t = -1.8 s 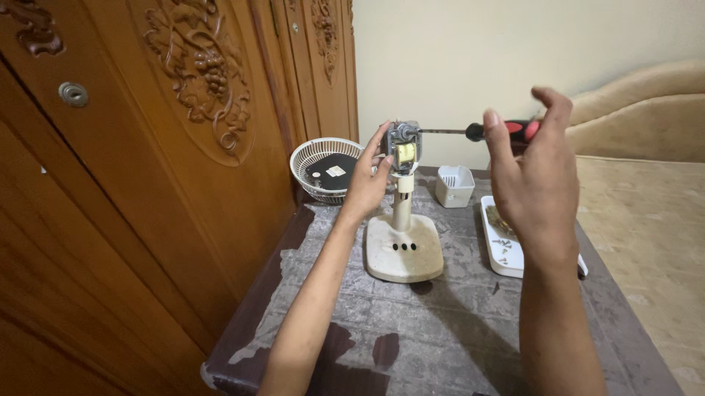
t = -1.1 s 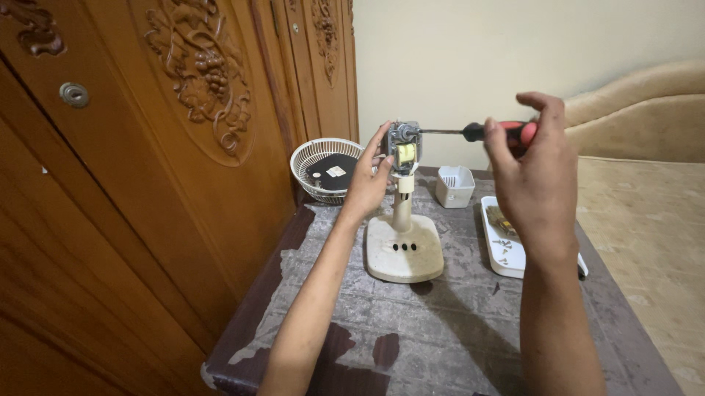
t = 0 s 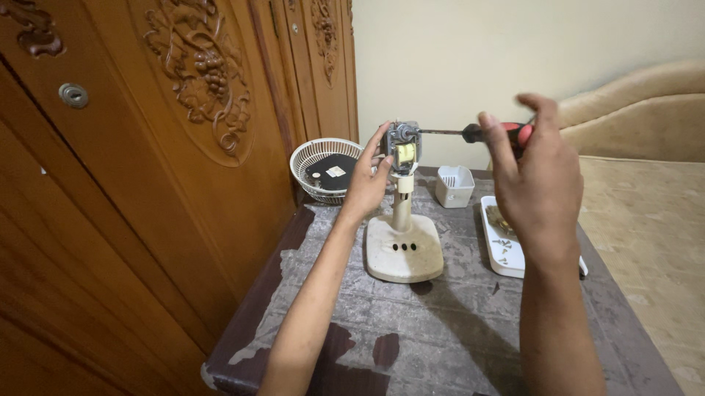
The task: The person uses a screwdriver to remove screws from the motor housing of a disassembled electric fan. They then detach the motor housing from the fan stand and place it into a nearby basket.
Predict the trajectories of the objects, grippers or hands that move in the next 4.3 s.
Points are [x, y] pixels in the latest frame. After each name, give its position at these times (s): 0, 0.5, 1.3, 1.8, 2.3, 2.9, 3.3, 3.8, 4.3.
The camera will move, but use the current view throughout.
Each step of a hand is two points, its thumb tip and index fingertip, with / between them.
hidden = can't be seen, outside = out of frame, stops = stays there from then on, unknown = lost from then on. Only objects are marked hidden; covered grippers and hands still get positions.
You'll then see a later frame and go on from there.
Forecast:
right hand: [489, 135]/[525, 113] [493, 121]/[522, 100] [488, 132]/[539, 84] [485, 120]/[512, 113] [484, 133]/[519, 117] [481, 138]/[517, 96] [479, 128]/[517, 90] [491, 140]/[540, 90] [489, 125]/[522, 112]

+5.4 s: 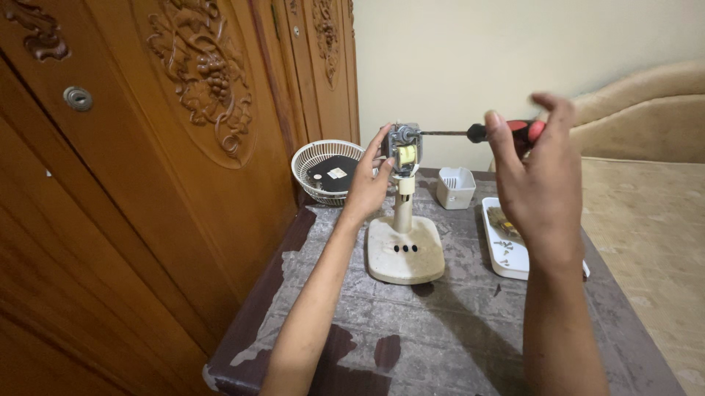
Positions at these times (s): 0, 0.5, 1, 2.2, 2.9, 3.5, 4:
red and black screwdriver: [481, 133] [478, 141] [476, 140] [479, 142] [476, 149] stops
right hand: [492, 117]/[533, 102] [490, 130]/[522, 119] [488, 127]/[511, 124] [495, 148]/[497, 121] [491, 151]/[490, 134] [489, 150]/[489, 137] [486, 135]/[495, 147]

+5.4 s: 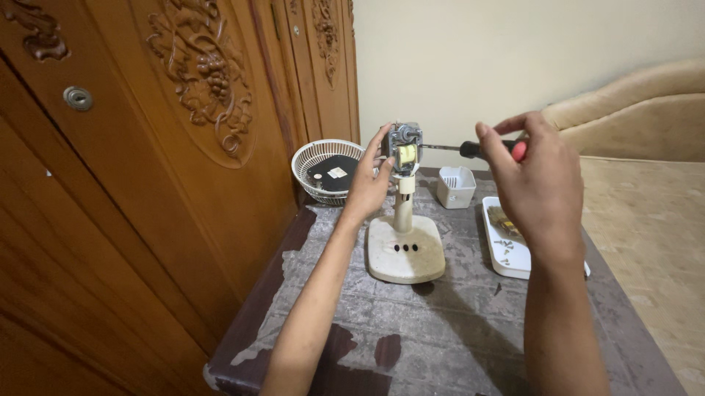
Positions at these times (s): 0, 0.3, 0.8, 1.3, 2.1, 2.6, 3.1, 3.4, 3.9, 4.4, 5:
right hand: [482, 134]/[499, 143] [486, 143]/[514, 119] [475, 139]/[509, 120] [490, 126]/[518, 118] [486, 132]/[507, 132] [483, 140]/[509, 131] [481, 132]/[505, 119] [491, 128]/[514, 131] [485, 131]/[507, 130] [483, 133]/[512, 110] [487, 138]/[528, 94]

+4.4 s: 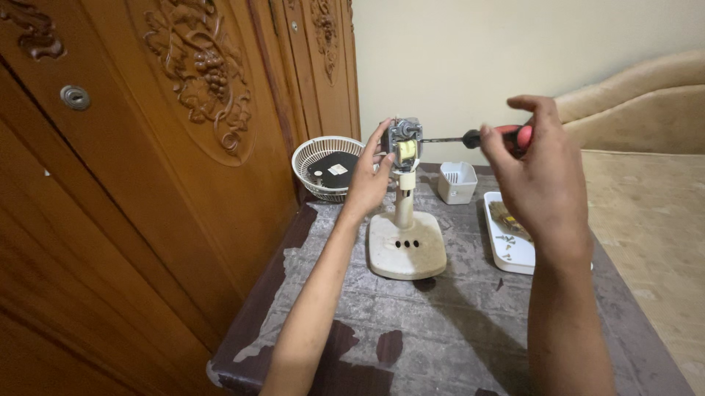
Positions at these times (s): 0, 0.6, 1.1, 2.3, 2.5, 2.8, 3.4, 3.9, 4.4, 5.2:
right hand: [483, 127]/[513, 103] [488, 131]/[530, 86] [488, 134]/[514, 112] [483, 134]/[515, 94] [491, 120]/[510, 123] [484, 133]/[518, 101] [491, 128]/[516, 120] [486, 131]/[520, 105] [483, 133]/[520, 95] [485, 128]/[510, 117]

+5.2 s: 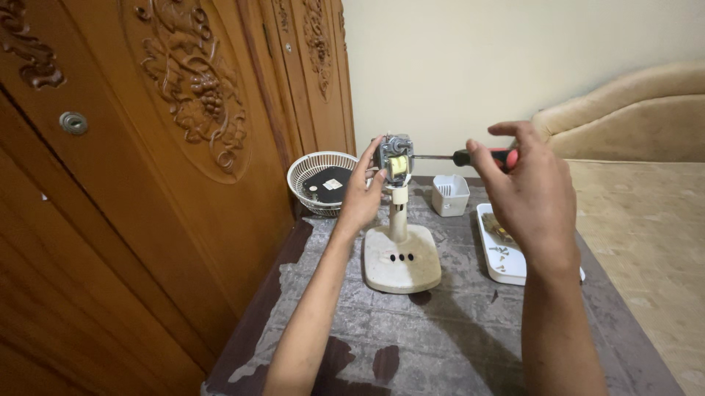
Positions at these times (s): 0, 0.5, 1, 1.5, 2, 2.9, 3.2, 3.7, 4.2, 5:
right hand: [471, 146]/[495, 134] [476, 157]/[485, 139] [478, 158]/[488, 138] [473, 152]/[484, 134] [478, 134]/[493, 129] [475, 130]/[495, 118] [476, 136]/[497, 117] [469, 152]/[479, 148] [465, 155]/[501, 128] [478, 144]/[513, 118]

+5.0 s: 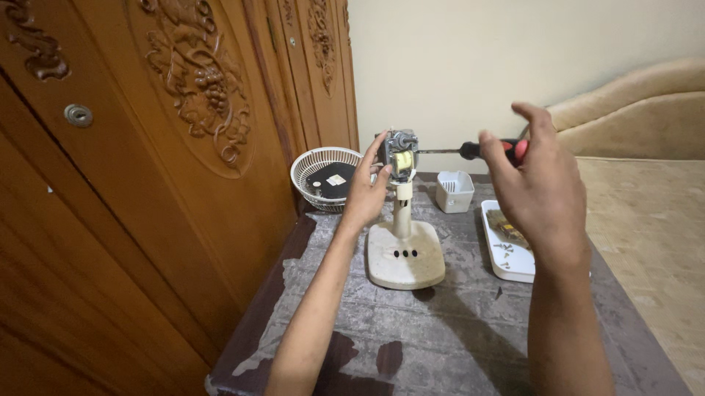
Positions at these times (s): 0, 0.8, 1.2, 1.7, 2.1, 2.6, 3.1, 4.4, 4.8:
red and black screwdriver: [474, 151] [483, 143] [477, 137] [477, 138] [474, 139] [473, 142] [473, 141] [473, 138] [471, 136]
right hand: [484, 139]/[519, 113] [500, 134]/[513, 132] [495, 130]/[509, 128] [495, 132]/[508, 129] [490, 130]/[506, 135] [489, 139]/[524, 119] [490, 136]/[514, 117] [484, 134]/[520, 95] [478, 132]/[521, 85]

